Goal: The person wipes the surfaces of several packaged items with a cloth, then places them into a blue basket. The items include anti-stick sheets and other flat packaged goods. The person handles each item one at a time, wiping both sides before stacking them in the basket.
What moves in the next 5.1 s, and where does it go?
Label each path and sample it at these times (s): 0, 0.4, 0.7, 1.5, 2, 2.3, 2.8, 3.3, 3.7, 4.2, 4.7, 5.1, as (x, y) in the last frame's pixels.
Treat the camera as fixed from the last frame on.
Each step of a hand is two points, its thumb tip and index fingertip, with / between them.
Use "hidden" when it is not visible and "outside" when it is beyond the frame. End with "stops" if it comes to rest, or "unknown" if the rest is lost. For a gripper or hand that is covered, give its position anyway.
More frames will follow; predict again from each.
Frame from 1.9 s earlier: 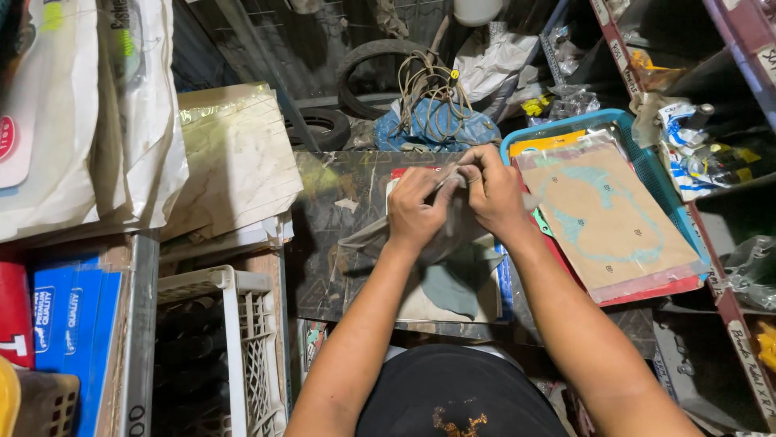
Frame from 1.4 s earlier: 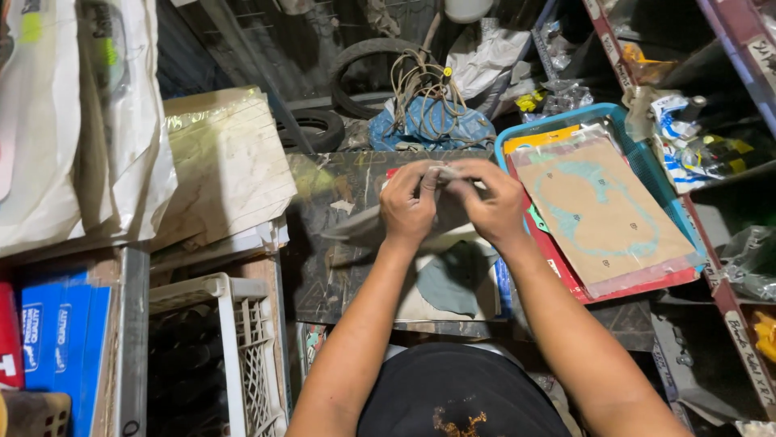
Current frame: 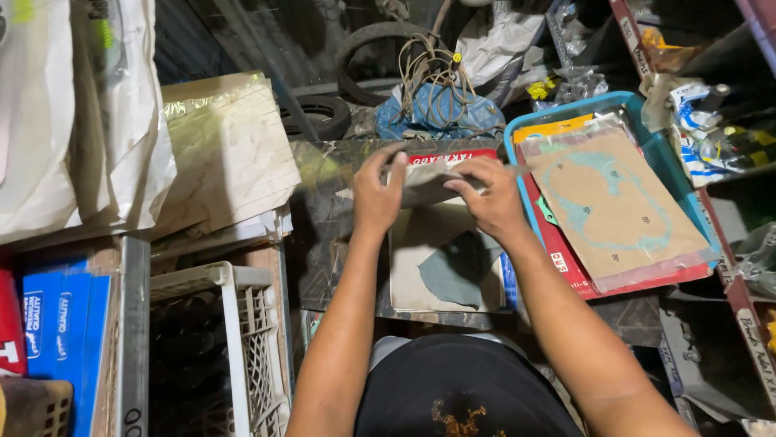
beige gasket packet in clear plastic with red label: (418, 185) (455, 177) (453, 171) (417, 202) (447, 185) (437, 190) (447, 192) (438, 195) (439, 194) (447, 197) (454, 201) (454, 187)
grey-green cloth: (456, 272) (456, 272) (456, 272) (501, 243) (468, 250) (471, 218) (440, 234) (430, 165) (410, 148) (427, 151) (443, 251) (473, 224)
left hand: (404, 164)/(407, 155) (440, 174)/(438, 165) (434, 180)/(422, 172) (365, 197)/(358, 199) (435, 231)/(419, 212) (446, 248)/(420, 219) (443, 265)/(406, 217) (450, 265)/(403, 207) (449, 265)/(401, 210) (453, 266)/(408, 211) (454, 268)/(414, 220) (437, 238)/(417, 208)
right hand: (444, 186)/(448, 179) (461, 170)/(475, 159) (460, 167)/(477, 151) (518, 249)/(512, 222) (462, 258)/(465, 223) (462, 230)/(478, 204) (447, 230)/(445, 205) (430, 176)/(434, 149) (409, 164)/(420, 148) (427, 172)/(438, 154) (464, 249)/(463, 233) (480, 239)/(478, 207)

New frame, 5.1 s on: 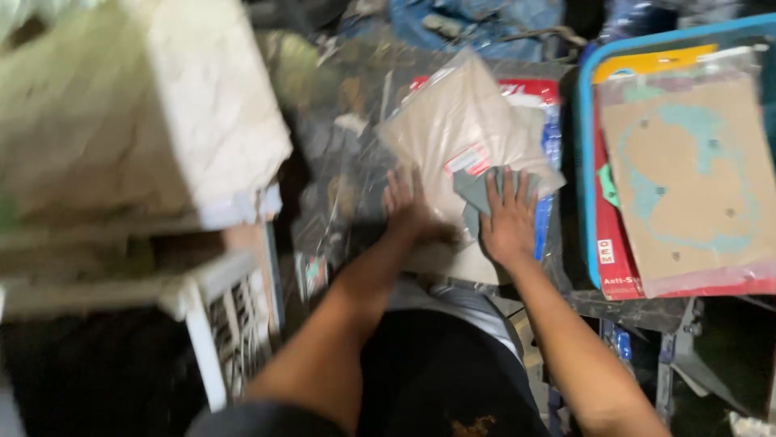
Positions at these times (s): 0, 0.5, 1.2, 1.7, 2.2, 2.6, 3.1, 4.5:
beige gasket packet in clear plastic with red label: (467, 143) (439, 137) (447, 155) (450, 152) (445, 167) (440, 186) (547, 139) (488, 188)
grey-green cloth: (483, 197) (458, 199) (462, 208) (525, 193) (518, 202) (516, 227) (544, 206) (452, 177)
left hand: (435, 205)/(416, 165) (413, 225)/(393, 166) (402, 224)/(399, 173) (431, 211)/(404, 178) (456, 222)/(439, 186) (508, 228)/(479, 194) (500, 255)/(500, 199) (445, 239)/(432, 197)
right hand: (486, 213)/(491, 174) (462, 210)/(466, 171) (463, 228)/(459, 193) (516, 203)/(531, 175) (528, 202)/(521, 175) (505, 222)/(500, 216) (497, 219)/(491, 198) (420, 195)/(420, 165)

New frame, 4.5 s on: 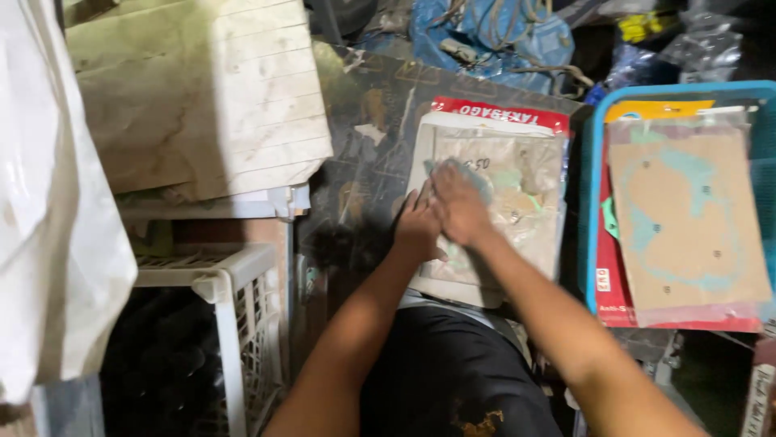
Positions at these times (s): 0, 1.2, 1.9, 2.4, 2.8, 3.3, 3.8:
beige gasket packet in clear plastic with red label: (497, 200) (482, 206) (475, 202) (455, 152) (527, 178) (671, 227) (649, 211)
grey-green cloth: (467, 185) (536, 248) (554, 277) (562, 262) (605, 305) stops
left hand: (450, 246)/(442, 204) (439, 263)/(450, 193) (439, 214)/(411, 192) (415, 173)/(405, 160) (490, 188)/(475, 172) (648, 268)/(624, 234) (630, 310)/(635, 256)
right hand: (431, 200)/(433, 171) (491, 267)/(497, 241) (532, 266)/(559, 249) (544, 260)/(540, 251) (611, 256)/(617, 235) (743, 292)/(766, 276) (657, 297)/(668, 254)

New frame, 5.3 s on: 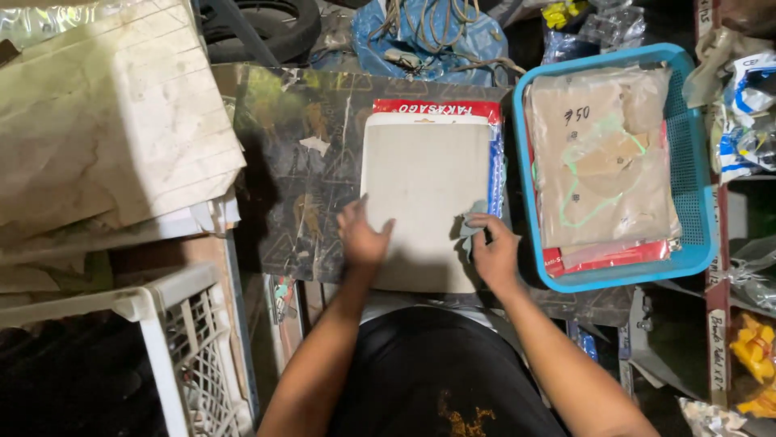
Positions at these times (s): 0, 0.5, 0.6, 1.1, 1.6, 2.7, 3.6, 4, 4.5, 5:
grey-green cloth: (473, 231) (455, 192) (464, 154) (452, 244) (446, 170) (421, 259) (380, 193) (373, 207) (394, 126) (440, 186)
Anti-Stick package with cardboard backing: (426, 204) (419, 200) (418, 202) (419, 201) (421, 193) (422, 192) (421, 194) (422, 198) (420, 190) (420, 163)
left hand: (395, 222)/(367, 197) (430, 251)/(419, 192) (430, 254)/(419, 194) (428, 259)/(419, 195) (427, 260)/(421, 190) (380, 258)/(365, 185) (379, 255)/(368, 187) (392, 243)/(370, 188) (386, 218)/(371, 185) (395, 233)/(373, 182)
right hand: (479, 231)/(466, 227) (441, 203)/(464, 172) (454, 169)/(479, 141) (435, 253)/(445, 220) (433, 198)/(447, 165) (410, 288)/(412, 255) (384, 208)/(382, 183) (378, 223)/(377, 201) (387, 139)/(391, 110) (431, 218)/(438, 188)

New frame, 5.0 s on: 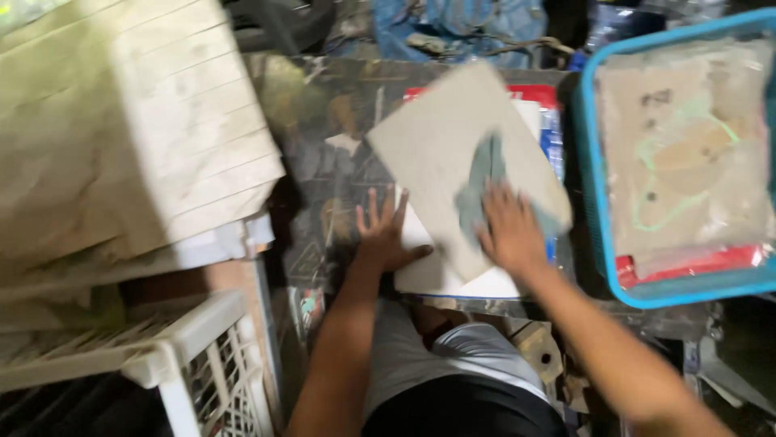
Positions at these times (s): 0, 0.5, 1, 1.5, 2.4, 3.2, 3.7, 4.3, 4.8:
grey-green cloth: (495, 197) (504, 234) (536, 134) (570, 256) (633, 331) (618, 411) (640, 398) (678, 422) (609, 353)
Anti-Stick package with cardboard backing: (468, 170) (468, 198) (472, 209) (466, 207) (465, 235) (492, 247) (478, 243) (475, 259) (467, 249)
left hand: (437, 248)/(409, 192) (433, 242)/(406, 194) (434, 252)/(404, 193) (432, 249)/(401, 196) (418, 237)/(384, 224) (445, 246)/(426, 234) (422, 256)/(403, 234) (440, 267)/(411, 238) (427, 261)/(411, 239)
right hand: (477, 230)/(484, 196) (467, 257)/(483, 227) (499, 141)/(525, 107) (530, 257)/(567, 236) (529, 252)/(545, 229) (489, 259)/(486, 248) (542, 279)/(548, 268) (555, 285)/(568, 268) (511, 292)/(522, 270)

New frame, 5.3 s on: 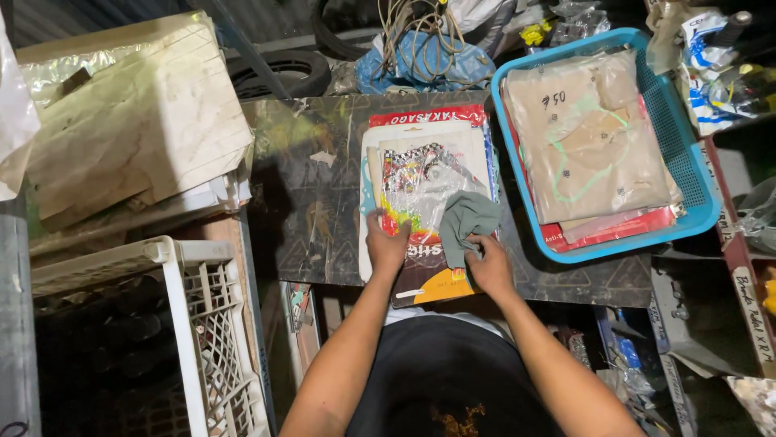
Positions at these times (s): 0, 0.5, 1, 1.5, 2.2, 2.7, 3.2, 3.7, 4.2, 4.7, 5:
grey-green cloth: (468, 223) (470, 226) (475, 204) (431, 147) stops
Anti-Stick package with cardboard backing: (429, 218) (433, 215) (353, 157) (369, 164) (377, 203) (386, 205) (393, 206) (400, 208) (400, 193) (404, 195) (394, 203)
loose teal gasket: (366, 180) (366, 180) (366, 180) (397, 175) (430, 171) (432, 99) (457, 36) (498, 19) (397, 118) (394, 143) (381, 178)
left hand: (410, 224)/(387, 211) (396, 215)/(388, 206) (315, 171)/(311, 167) (313, 175)/(308, 171) (323, 204)/(320, 202) (334, 199)/(331, 196) (338, 195)/(336, 191) (342, 194)/(346, 188) (350, 185)/(347, 179) (356, 186)/(353, 174) (355, 186)/(351, 183)
right hand: (466, 254)/(467, 242) (467, 253)/(468, 242) (483, 241)/(495, 211) (438, 218)/(443, 201) (461, 196)/(469, 191) (471, 155)/(480, 141) (501, 106)/(519, 89) (538, 84)/(557, 67) (447, 178)/(444, 163) (442, 211)/(444, 197) (442, 233)/(446, 219)

